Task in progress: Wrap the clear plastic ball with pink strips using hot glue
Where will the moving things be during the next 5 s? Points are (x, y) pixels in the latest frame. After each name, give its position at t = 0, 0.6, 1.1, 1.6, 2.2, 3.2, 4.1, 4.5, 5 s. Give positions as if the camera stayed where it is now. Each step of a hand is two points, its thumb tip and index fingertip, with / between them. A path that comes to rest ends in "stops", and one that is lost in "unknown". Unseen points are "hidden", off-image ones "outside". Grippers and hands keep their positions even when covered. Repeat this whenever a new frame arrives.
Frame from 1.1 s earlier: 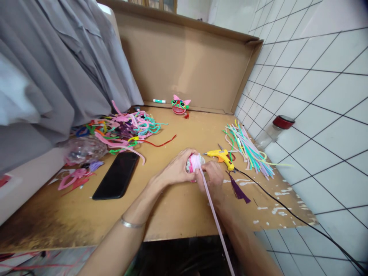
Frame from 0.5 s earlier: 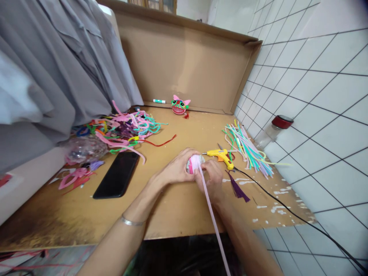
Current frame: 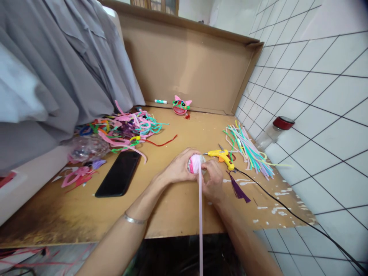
long pink pipe cleaner strip: (201, 221) (228, 209) (264, 133) (239, 118) (188, 208) (125, 137) (121, 188) (120, 166) (121, 185)
yellow hot glue gun: (222, 156) (222, 156) (222, 156) (222, 156) (220, 154) (215, 146) stops
left hand: (198, 175)/(201, 156) (197, 177)/(202, 158) (198, 177)/(201, 158) (195, 173)/(197, 155) (194, 168)/(191, 150) stops
right hand: (200, 171)/(200, 172) (203, 163)/(200, 160) (202, 155)/(201, 158) (198, 154)/(196, 158) (217, 155)/(226, 154) (215, 153)/(220, 149) stops

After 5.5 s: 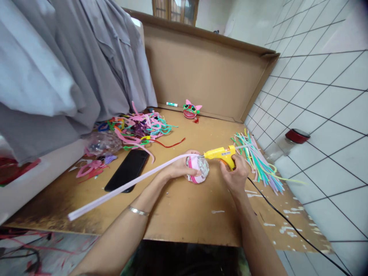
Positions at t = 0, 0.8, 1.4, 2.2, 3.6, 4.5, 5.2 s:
long pink pipe cleaner strip: (131, 184) (128, 184) (128, 184) (127, 182) (126, 179) (124, 188) (166, 216)
yellow hot glue gun: (222, 154) (222, 154) (221, 154) (222, 154) (222, 154) (232, 154) (228, 159)
right hand: (223, 161)/(228, 159) (222, 161)/(227, 158) (222, 161)/(227, 159) (223, 161)/(227, 159) (224, 161)/(228, 159) (230, 159)/(234, 161) (218, 162)/(219, 150)

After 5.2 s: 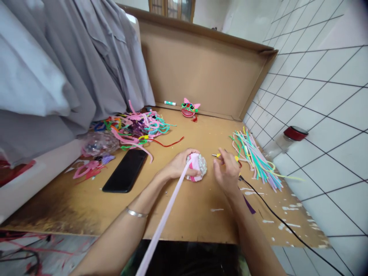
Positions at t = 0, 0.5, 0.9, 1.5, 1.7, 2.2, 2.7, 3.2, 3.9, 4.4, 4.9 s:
long pink pipe cleaner strip: (166, 215) (217, 217) (240, 208) (220, 220) (216, 221) (214, 222) (209, 223) (211, 223) (210, 225) stops
left hand: (198, 175)/(199, 155) (195, 173)/(199, 155) (196, 174)/(198, 155) (196, 173)/(198, 155) (197, 174)/(199, 156) (196, 175)/(199, 156) (197, 175)/(199, 156) (197, 175)/(199, 157) (195, 159)/(199, 156) (194, 163)/(199, 158) (194, 162)/(199, 156)
right hand: (217, 160)/(217, 148) (199, 168)/(195, 166) (206, 166)/(201, 166) (203, 170)/(199, 170) (202, 171)/(199, 171) (202, 172)/(197, 173) stops

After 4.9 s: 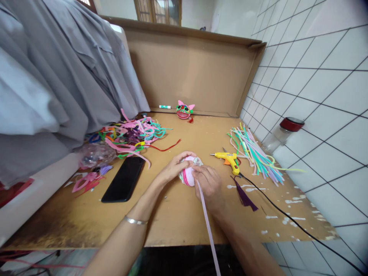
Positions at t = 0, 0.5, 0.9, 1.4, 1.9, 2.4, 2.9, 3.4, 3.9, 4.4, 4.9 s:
long pink pipe cleaner strip: (209, 228) (209, 226) (210, 228) (213, 225) (214, 224) (218, 223) (219, 225) (207, 222) (207, 221) (204, 222) (225, 216)
left hand: (190, 164)/(196, 158) (190, 164)/(194, 158) (193, 161)/(196, 158) (191, 164)/(197, 157) (192, 163)/(198, 159) (194, 176)/(200, 158) (196, 181)/(201, 158) (196, 179)/(199, 158) (196, 179)/(196, 157) (193, 178)/(196, 159) (197, 182)/(200, 162)
right hand: (197, 175)/(190, 176) (197, 175)/(191, 176) (198, 175)/(191, 174) (200, 173)/(194, 172) (200, 172)/(195, 172) (200, 172)/(196, 169) (202, 171)/(197, 170) (202, 169)/(197, 163) stops

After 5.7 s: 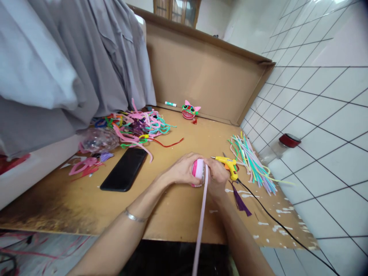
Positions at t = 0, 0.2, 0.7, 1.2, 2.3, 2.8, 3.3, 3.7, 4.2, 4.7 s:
long pink pipe cleaner strip: (202, 219) (223, 214) (186, 207) (178, 207) (164, 207) (161, 208) (158, 207) (152, 203) stops
yellow hot glue gun: (228, 163) (228, 163) (228, 163) (227, 162) (221, 154) stops
left hand: (199, 182)/(205, 162) (199, 182)/(204, 163) (196, 175)/(197, 156) (198, 174)/(197, 156) (197, 176)/(198, 158) stops
right hand: (207, 166)/(202, 163) (207, 165)/(201, 162) (220, 157)/(220, 148) (222, 166)/(232, 167) (221, 162)/(226, 155) stops

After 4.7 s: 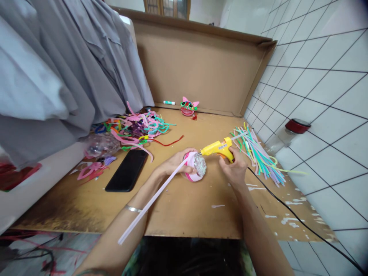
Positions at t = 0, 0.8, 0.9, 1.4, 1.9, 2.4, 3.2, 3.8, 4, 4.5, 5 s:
long pink pipe cleaner strip: (152, 201) (157, 205) (156, 203) (157, 204) (157, 205) (157, 204) (157, 205) (158, 206) (156, 205) (156, 203) (153, 199)
yellow hot glue gun: (219, 148) (218, 148) (218, 148) (219, 148) (219, 148) (219, 148) (219, 148) (220, 148) (219, 149) (225, 145) (233, 152)
right hand: (222, 156)/(225, 149) (222, 157)/(225, 150) (222, 156)/(224, 150) (222, 157)/(225, 150) (223, 156)/(226, 150) (222, 157)/(225, 151) (224, 156)/(226, 150) (225, 157)/(226, 151) (224, 157)/(225, 151) (223, 154)/(226, 150) (231, 156)/(238, 156)

